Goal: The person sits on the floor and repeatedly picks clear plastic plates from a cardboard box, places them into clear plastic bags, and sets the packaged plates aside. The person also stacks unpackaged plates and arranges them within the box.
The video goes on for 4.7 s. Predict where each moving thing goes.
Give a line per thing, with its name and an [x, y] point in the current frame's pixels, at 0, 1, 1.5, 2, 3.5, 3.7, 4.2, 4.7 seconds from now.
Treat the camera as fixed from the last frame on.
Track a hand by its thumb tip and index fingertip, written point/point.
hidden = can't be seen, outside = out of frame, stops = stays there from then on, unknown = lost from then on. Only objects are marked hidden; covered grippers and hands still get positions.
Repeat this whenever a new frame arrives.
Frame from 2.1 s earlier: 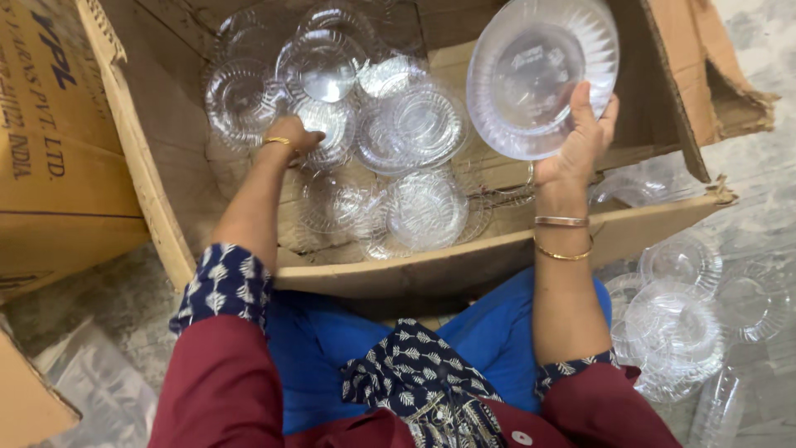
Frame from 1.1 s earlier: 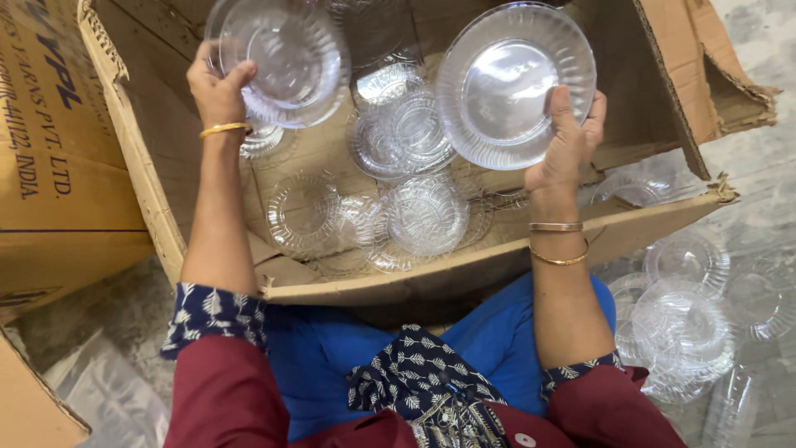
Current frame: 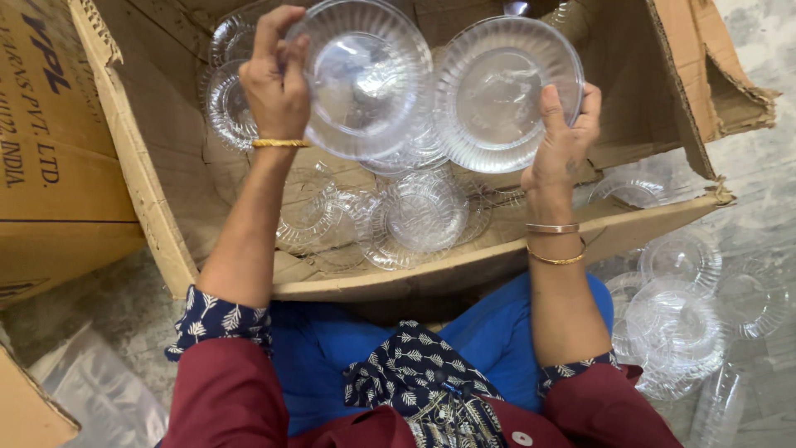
stack of clear plastic plates: [507, 95] [500, 100] [481, 107] [504, 105] [591, 92] [564, 95] [491, 108] [497, 105]
clear plastic plate: [358, 80] [352, 67] [412, 89] [480, 92] [424, 59] [454, 75] [502, 91] [504, 100]
left hand: [301, 31]/[296, 7] [258, 20]/[253, 16] [343, 57]/[343, 57] [416, 50]/[416, 50] [395, 96]/[385, 119] [411, 108]/[406, 135] [450, 130]/[453, 134] [459, 137]/[429, 57]
right hand: [550, 85]/[563, 85] [542, 90]/[555, 90] [529, 96]/[538, 90] [551, 90]/[569, 83] [643, 93]/[664, 89] [616, 89]/[636, 87] [531, 101]/[544, 92] [545, 94]/[564, 85]

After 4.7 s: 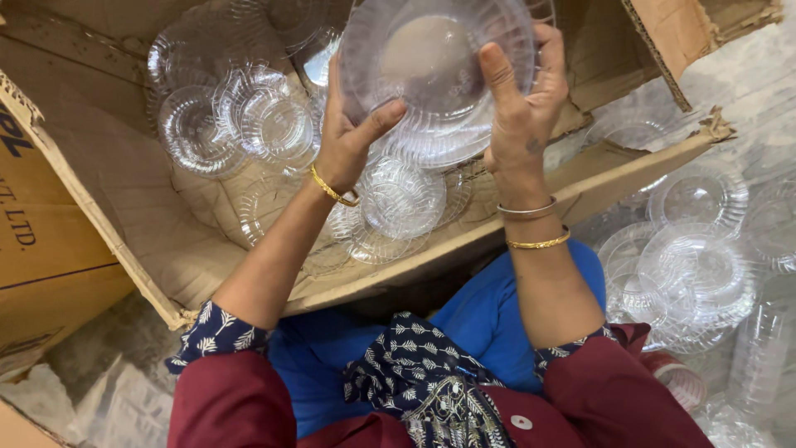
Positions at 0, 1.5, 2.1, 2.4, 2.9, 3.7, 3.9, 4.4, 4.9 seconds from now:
stack of clear plastic plates: [435, 72] [523, 49] [476, 55] [454, 54] [449, 53] [456, 52] [447, 57] [430, 64] [416, 77]
clear plastic plate: hidden [334, 37] [313, 1] [435, 45] [430, 46] hidden hidden hidden hidden
clear plastic plate: hidden hidden hidden hidden [304, 12] [409, 59] [395, 52] [359, 31] [355, 19]
left hand: [403, 117]/[352, 35] [295, 48]/[300, 47] [278, 71]/[277, 63] [387, 119]/[383, 117] [293, 70]/[292, 74] [358, 68]/[337, 44] [340, 64]/[324, 47] [306, 48]/[286, 35] [302, 45]/[274, 33]
right hand: [484, 48]/[505, 32] [572, 33]/[626, 6] [520, 40]/[541, 22] [523, 41]/[534, 18] [520, 39]/[526, 25] [513, 42]/[529, 24] [506, 43]/[523, 26] [485, 58]/[512, 2] [478, 58]/[456, 48]

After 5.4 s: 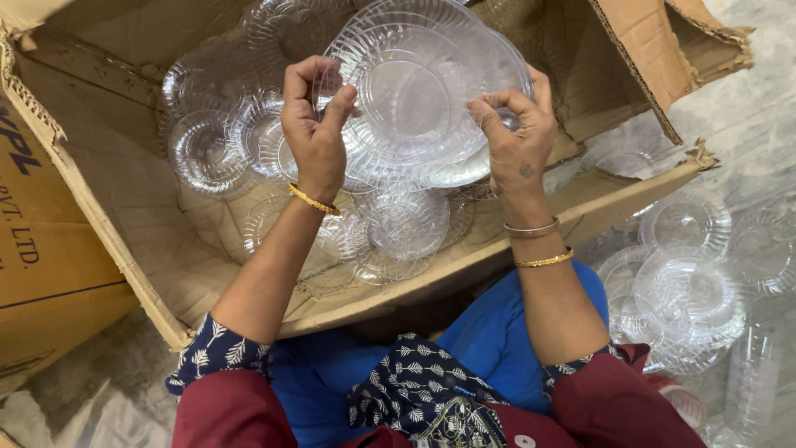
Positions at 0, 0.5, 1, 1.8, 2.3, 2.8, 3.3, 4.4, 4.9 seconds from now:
stack of clear plastic plates: [442, 102] [459, 98] [540, 68] outside [426, 126] [450, 109] [595, 45] [541, 72] [565, 73]
clear plastic plate: [400, 97] [367, 80] [340, 60] [343, 45] [376, 72] [451, 93] hidden hidden hidden
clear plastic plate: hidden hidden hidden [364, 146] [364, 146] [364, 146] [364, 146] [323, 25] [373, 149]
left hand: [350, 87]/[333, 70] [315, 71]/[303, 60] [281, 60]/[263, 45] [273, 43]/[254, 26] [327, 47]/[299, 36] [395, 84]/[380, 37] [378, 175]/[386, 150] [298, 56]/[290, 47] [390, 177]/[388, 156]
right hand: [469, 106]/[478, 109] [497, 86]/[487, 108] [593, 51]/[584, 52] outside [466, 129]/[481, 76] [489, 120]/[500, 77] [625, 80]/[596, 53] [588, 84]/[599, 54] [611, 84]/[624, 55]

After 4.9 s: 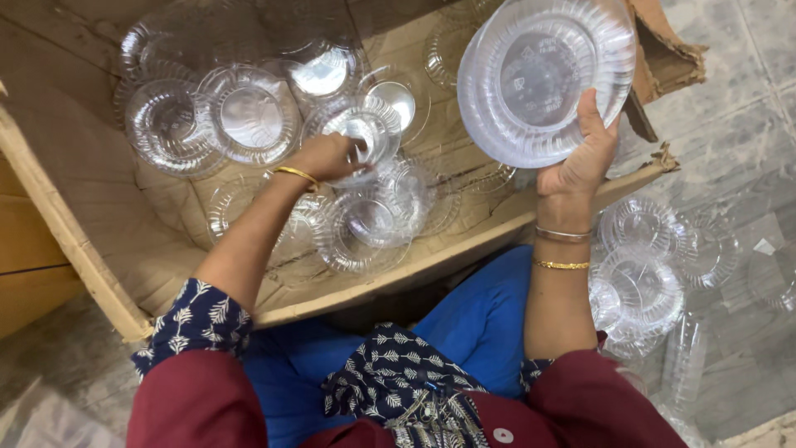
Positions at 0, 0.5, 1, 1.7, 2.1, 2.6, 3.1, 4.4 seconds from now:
stack of clear plastic plates: [547, 78] [539, 81] [527, 84] [467, 103] [440, 111] [435, 113] [447, 113] [334, 396]
clear plastic plate: [354, 137] [359, 128] [353, 48] [397, 81] [415, 91] [432, 92] [455, 89] hidden
left hand: [369, 167]/[367, 146] [332, 131]/[314, 112] [283, 40]/[275, 31] [333, 53]/[317, 35] [346, 60]/[332, 52] [412, 118]/[376, 62] [400, 109]/[370, 63] [305, 434]/[231, 409]
right hand: [589, 93]/[600, 67] [587, 93]/[596, 68] [571, 93]/[591, 72] [513, 99]/[530, 76] [507, 104]/[506, 81] [516, 100]/[489, 71] [493, 113]/[535, 88] outside

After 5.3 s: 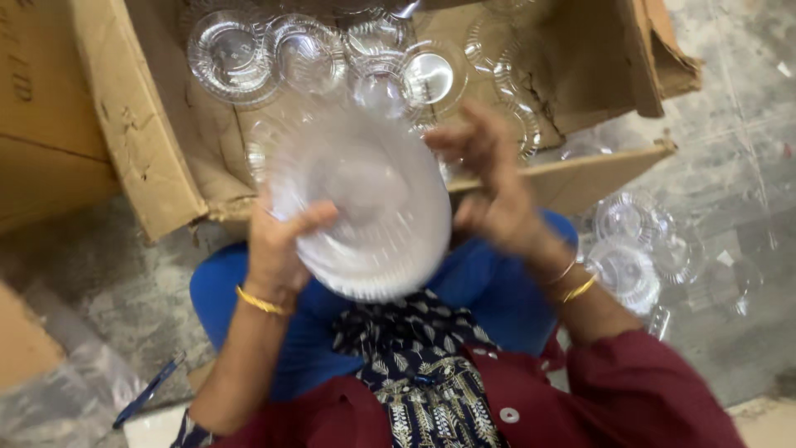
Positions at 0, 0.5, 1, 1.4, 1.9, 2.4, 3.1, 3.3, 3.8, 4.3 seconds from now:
stack of clear plastic plates: [361, 203] [222, 70] [211, 93] [213, 92] [299, 106] [236, 114] [241, 112] [245, 114] [238, 94] [273, 97]
clear plastic plate: [500, 47] [509, 50] [481, 51] [446, 53] [338, 68] hidden hidden hidden hidden hidden
clear plastic plate: hidden hidden hidden hidden hidden hidden hidden [449, 117] [432, 44] [399, 56]
left hand: [326, 212]/[300, 148] [228, 108]/[140, 92] [214, 127]/[136, 124] [221, 124]/[170, 110] [268, 130]/[253, 102] [209, 143]/[226, 119] [215, 133]/[228, 118] [218, 131]/[233, 116] [222, 126]/[227, 102] [248, 125]/[249, 102]
right hand: [449, 205]/[469, 114] [498, 88]/[538, 40] unknown

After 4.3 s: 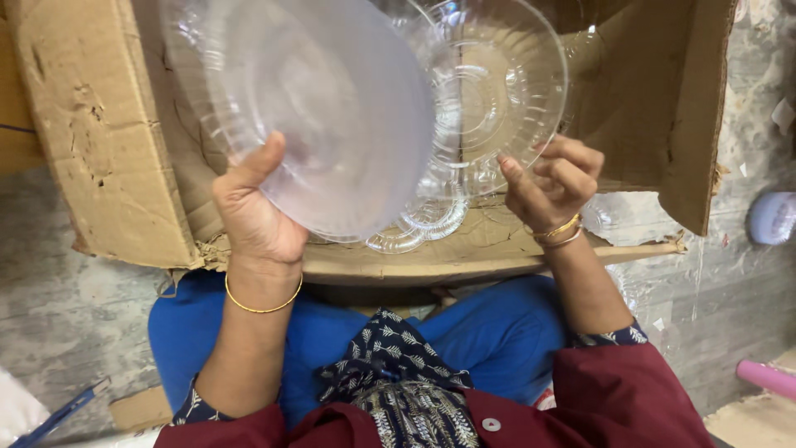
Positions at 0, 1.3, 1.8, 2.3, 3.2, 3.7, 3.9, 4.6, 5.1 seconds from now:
stack of clear plastic plates: [313, 106] [278, 125] [269, 113] [279, 89] [271, 121] [267, 128] [261, 117] [281, 105] [387, 155]
clear plastic plate: hidden [508, 90] [505, 57] [472, 48] hidden hidden hidden hidden hidden
clear plastic plate: hidden hidden hidden hidden [466, 106] [480, 114] [492, 80] [503, 64] [401, 115]
left hand: [277, 141]/[277, 101] [253, 165]/[254, 125] [254, 161]/[261, 138] [267, 144]/[258, 101] [236, 171]/[235, 119] [240, 164]/[250, 143] [244, 162]/[252, 141] [267, 159]/[251, 108] [330, 175]/[274, 75]
right hand: [497, 153]/[499, 168] [517, 91]/[525, 88] [511, 87]/[507, 105] [487, 117]/[496, 141] [439, 154]/[448, 136] [494, 104]/[487, 89] [532, 64]/[532, 55] [602, 49]/[557, 27] [526, 94]/[463, 74]

